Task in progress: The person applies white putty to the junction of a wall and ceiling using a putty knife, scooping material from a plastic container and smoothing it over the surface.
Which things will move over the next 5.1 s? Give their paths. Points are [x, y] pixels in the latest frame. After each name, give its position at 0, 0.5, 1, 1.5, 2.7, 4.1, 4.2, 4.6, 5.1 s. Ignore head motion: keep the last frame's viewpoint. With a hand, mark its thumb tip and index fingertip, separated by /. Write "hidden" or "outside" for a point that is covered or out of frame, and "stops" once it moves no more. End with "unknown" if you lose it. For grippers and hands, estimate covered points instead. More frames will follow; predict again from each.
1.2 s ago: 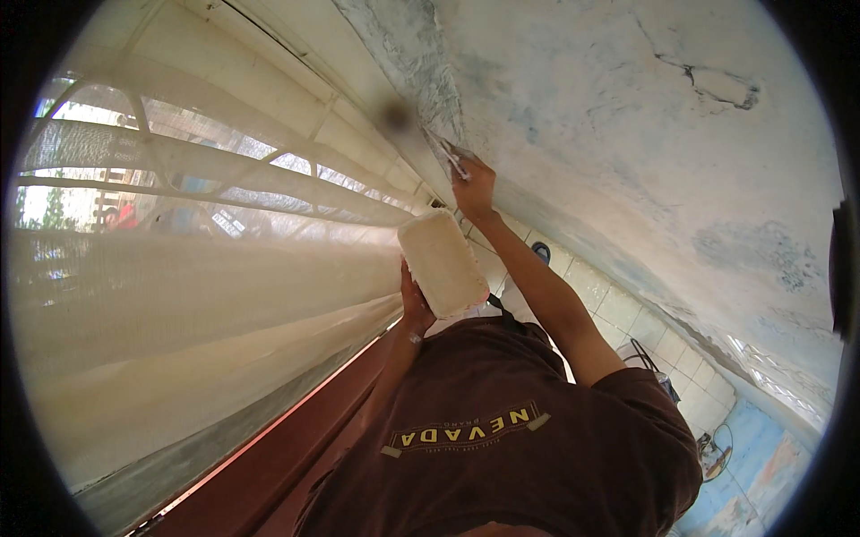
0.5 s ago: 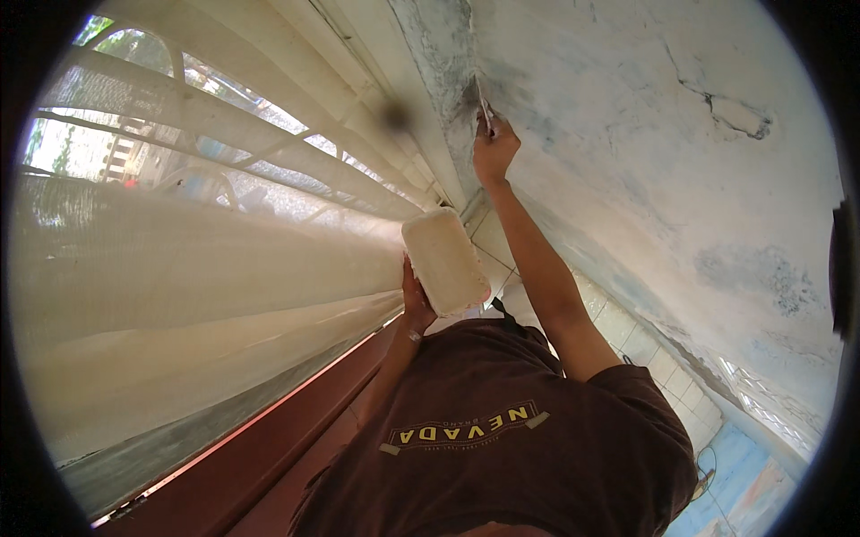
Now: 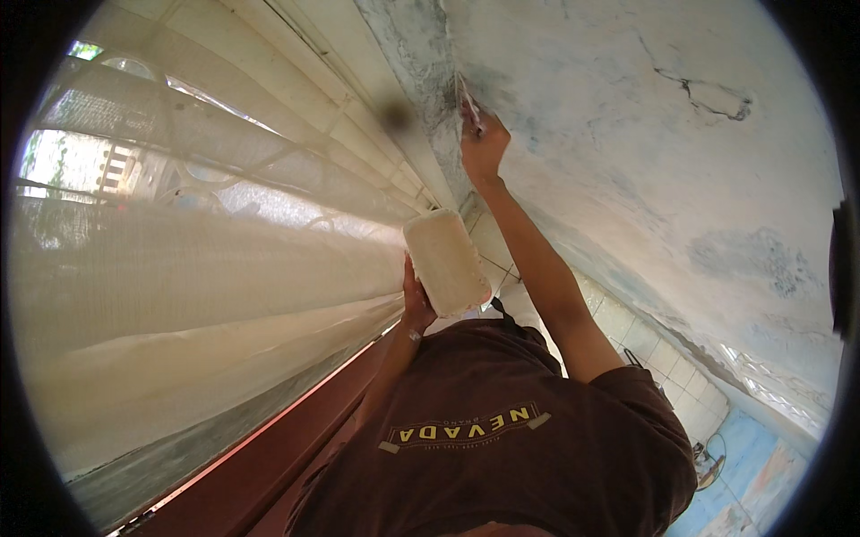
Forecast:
white plastic putty container: [446, 263] [450, 262] [453, 261] [453, 261] [455, 259] [456, 258] [456, 256] [462, 253] [517, 270]
red putty knife: [470, 106] [471, 102] [467, 79] [453, 66] [427, 107] [410, 64] outside [455, 129] [546, 279]
right hand: [465, 119]/[469, 121] [465, 109]/[469, 103] [463, 90]/[468, 93] [450, 83]/[451, 76] [413, 107]/[411, 100] [397, 53]/[395, 33] [435, 7]/outside [458, 140]/[457, 117] [552, 282]/[563, 262]

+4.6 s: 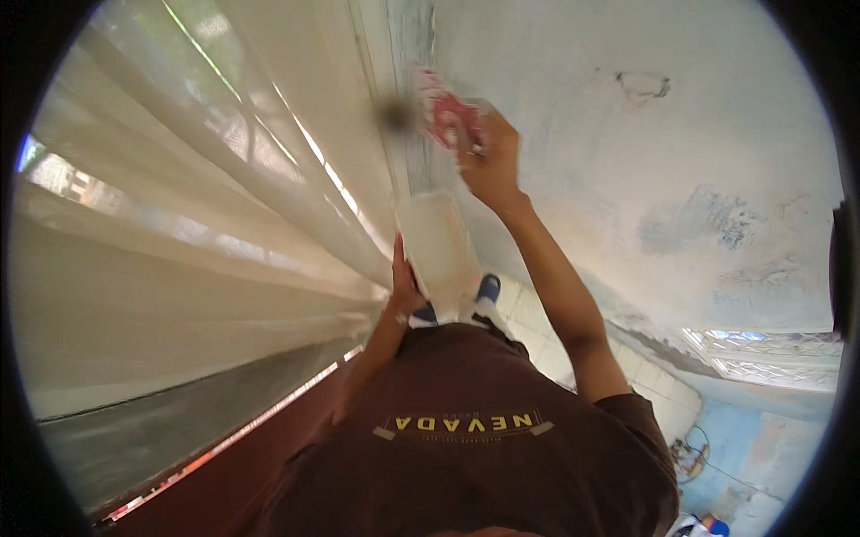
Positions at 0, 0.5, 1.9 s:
white plastic putty container: [437, 248] [489, 261] [570, 342]
red putty knife: [449, 115] [519, 259] [603, 349]
left hand: [397, 232]/[437, 224] [458, 239]/[497, 237] [551, 329]/[572, 318]
right hand: [451, 125]/[450, 106] [525, 260]/[533, 242] [604, 349]/[607, 334]

